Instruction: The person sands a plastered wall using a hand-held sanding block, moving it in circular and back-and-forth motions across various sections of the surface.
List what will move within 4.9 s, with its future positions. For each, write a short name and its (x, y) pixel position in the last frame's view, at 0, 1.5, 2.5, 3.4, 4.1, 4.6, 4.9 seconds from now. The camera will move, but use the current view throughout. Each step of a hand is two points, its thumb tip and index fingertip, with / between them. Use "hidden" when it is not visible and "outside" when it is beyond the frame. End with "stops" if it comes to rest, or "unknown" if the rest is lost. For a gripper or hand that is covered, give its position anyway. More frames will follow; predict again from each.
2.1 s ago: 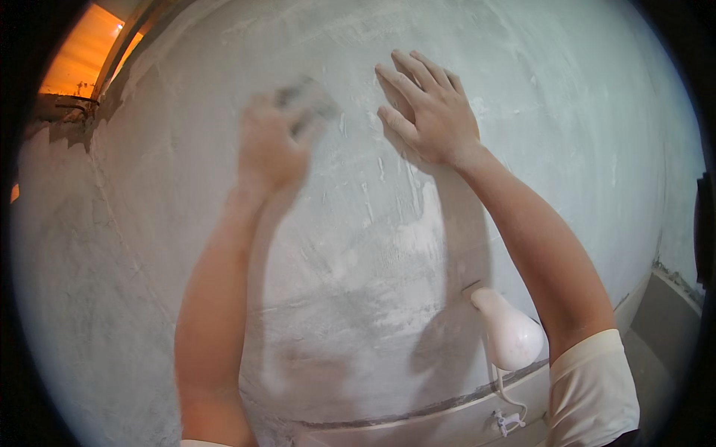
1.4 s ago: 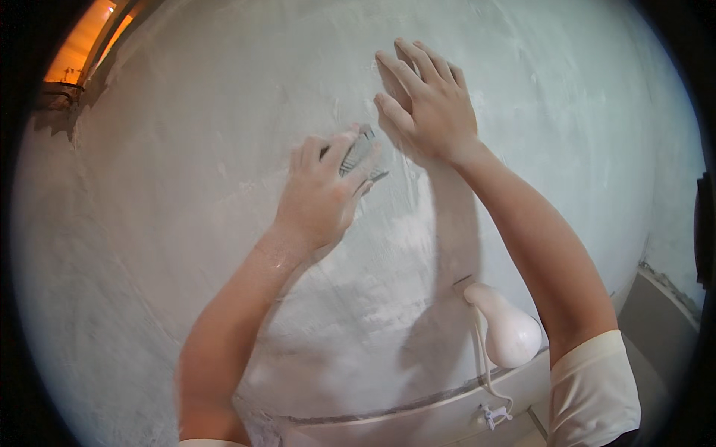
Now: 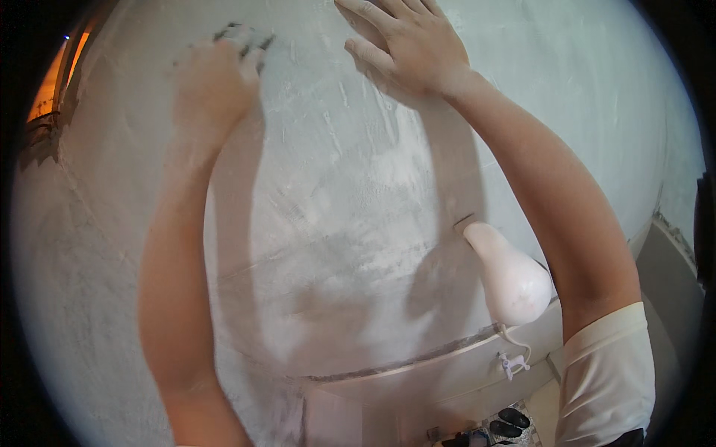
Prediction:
sanding block wrapped in sandpaper: (239, 47) (222, 43) (281, 75) (372, 147) (202, 77) (230, 64) (230, 54)
left hand: (274, 66)/(270, 45) (260, 46)/(256, 33) (299, 89)/(303, 72) (368, 153)/(369, 120) (251, 85)/(252, 77) (269, 67)/(269, 62) (253, 78)/(258, 63)
right hand: (353, 42)/outside (356, 47)/outside (425, 130)/(377, 30) (425, 126)/(382, 30) unknown

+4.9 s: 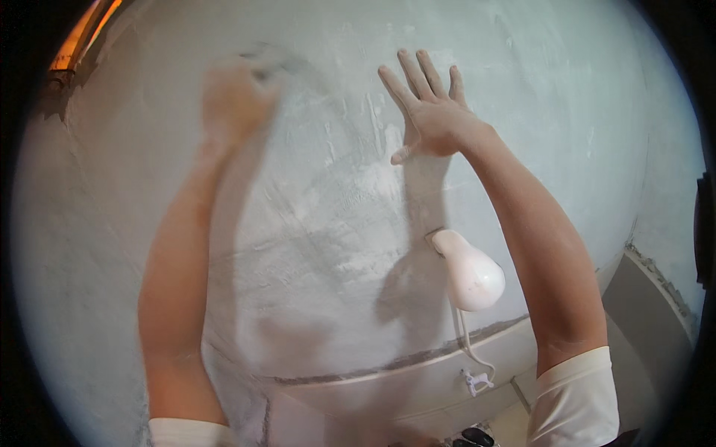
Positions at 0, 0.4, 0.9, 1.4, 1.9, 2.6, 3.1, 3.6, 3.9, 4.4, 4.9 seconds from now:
sanding block wrapped in sandpaper: (264, 65) (351, 173) (373, 186) (316, 118) (290, 106) (293, 122) (314, 179) (311, 165) (284, 157) (316, 192) (316, 192)
left hand: (280, 90)/(285, 78) (355, 178)/(363, 163) (371, 195)/(383, 176) (292, 98)/(286, 98) (256, 86)/(276, 110) (221, 102)/(204, 77) (214, 98)/(194, 74) (210, 101)/(195, 86) (215, 105)/(201, 92) (215, 105)/(197, 89) (214, 106)/(195, 89)

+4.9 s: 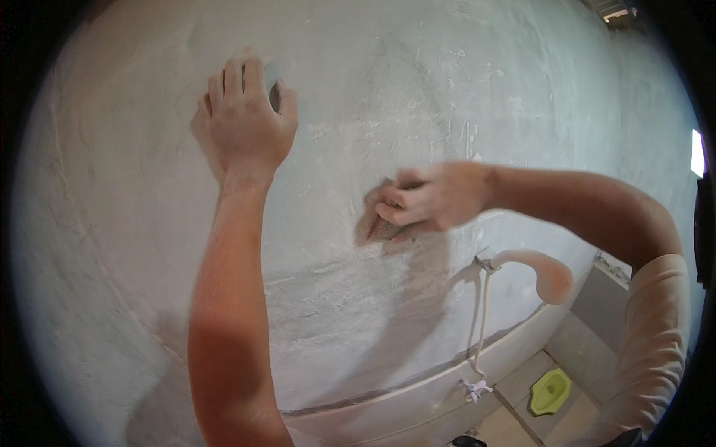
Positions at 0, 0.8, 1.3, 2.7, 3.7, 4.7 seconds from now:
sanding block wrapped in sandpaper: (392, 212) (372, 143) (369, 182) (392, 53) (449, 254) (414, 204)
left hand: (276, 85)/(258, 54) (279, 95)/(260, 69) (274, 98)/(259, 75) (285, 102)/(269, 84) (320, 117)/(322, 70) (328, 131)/(330, 86)
right hand: (403, 191)/(369, 211) (394, 146)/(357, 138) (389, 165)/(357, 160) (398, 92)/(367, 77) (434, 276)/(449, 229) (397, 225)/(411, 193)

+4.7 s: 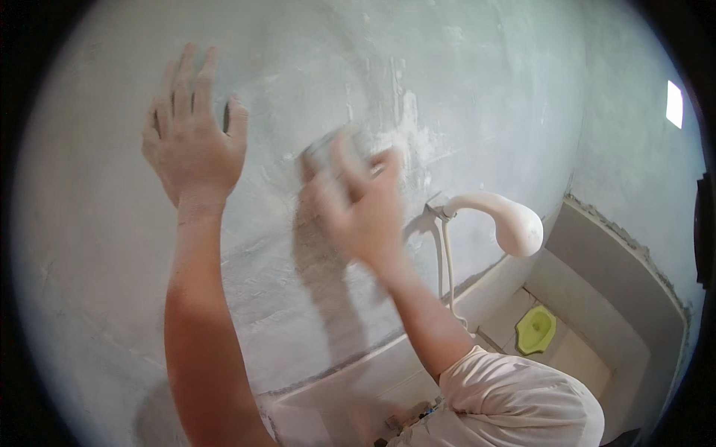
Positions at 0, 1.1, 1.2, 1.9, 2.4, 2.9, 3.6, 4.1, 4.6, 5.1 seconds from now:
sanding block wrapped in sandpaper: (338, 159) (372, 146) (386, 132) (335, 189) (348, 178) (404, 132) (313, 229) (337, 172) (357, 124) (347, 129)
left hand: (226, 100)/(215, 51) (223, 141)/(218, 48) (226, 140)/(222, 44) (252, 156)/(234, 61) (255, 156)/(237, 59) (244, 153)/(249, 96) (227, 154)/(236, 101) (228, 156)/(234, 105) (226, 157)/(229, 106) (235, 158)/(238, 108)
right hand: (321, 186)/(333, 147) (361, 169)/(377, 123) (372, 155)/(391, 111) (326, 218)/(323, 172) (343, 201)/(345, 154) (376, 154)/(392, 110) (311, 253)/(297, 212) (331, 194)/(336, 148) (337, 148)/(346, 100) (330, 150)/(348, 107)

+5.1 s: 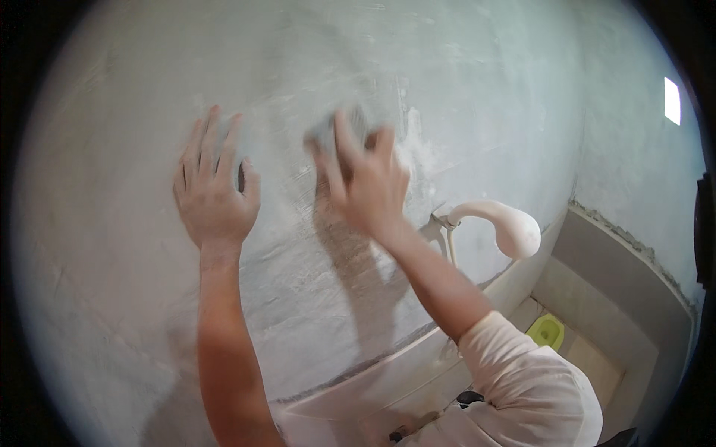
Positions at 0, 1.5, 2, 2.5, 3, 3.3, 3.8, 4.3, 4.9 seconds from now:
sanding block wrapped in sandpaper: (339, 136) (395, 129) (369, 107) (335, 164) (378, 119) (323, 193) (367, 121) (344, 121) (347, 118)
left hand: (236, 164)/(239, 118) (236, 170)/(235, 123) (228, 69)/(223, 23) (223, 73)/(220, 30) (221, 75)/(216, 33) (216, 77)/(211, 36) (225, 77)/(218, 41) (224, 71)/(213, 39) (224, 69)/(217, 41)
right hand: (324, 156)/(340, 116) (383, 141)/(398, 113) (363, 126)/(388, 94) (331, 187)/(331, 142) (367, 138)/(385, 100) (317, 231)/(308, 190) (356, 139)/(372, 100) (334, 154)/(334, 112) (344, 146)/(331, 116)

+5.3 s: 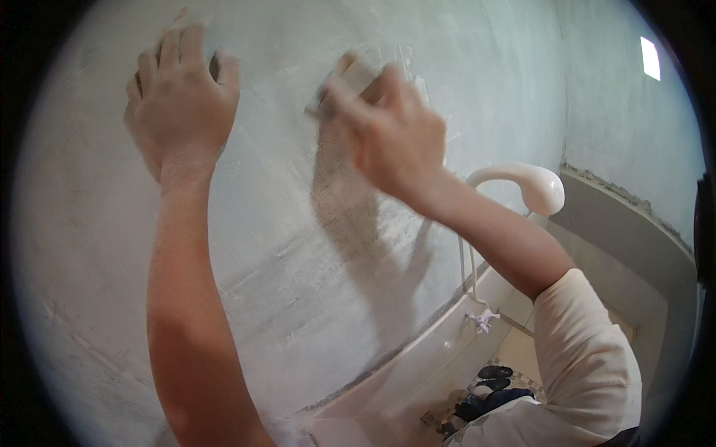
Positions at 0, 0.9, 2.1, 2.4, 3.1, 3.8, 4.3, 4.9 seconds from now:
sanding block wrapped in sandpaper: (347, 92) (311, 129) (307, 73) (290, 46) (286, 72) (264, 89) (290, 99) (295, 102)
left hand: (207, 57)/(197, 28) (207, 80)/(195, 49) (208, 83)/(200, 53) (199, 78)/(192, 47) (265, 96)/(239, 58) (272, 117)/(257, 105) (311, 172)/(306, 124) (306, 128)/(289, 116)
right hand: (349, 115)/(338, 91) (322, 152)/(289, 124) (318, 99)/(292, 70) (305, 63)/(272, 32) (281, 24)/(273, 102) (275, 142)/(217, 75) (340, 227)/(215, 41) (308, 155)/(235, 53)

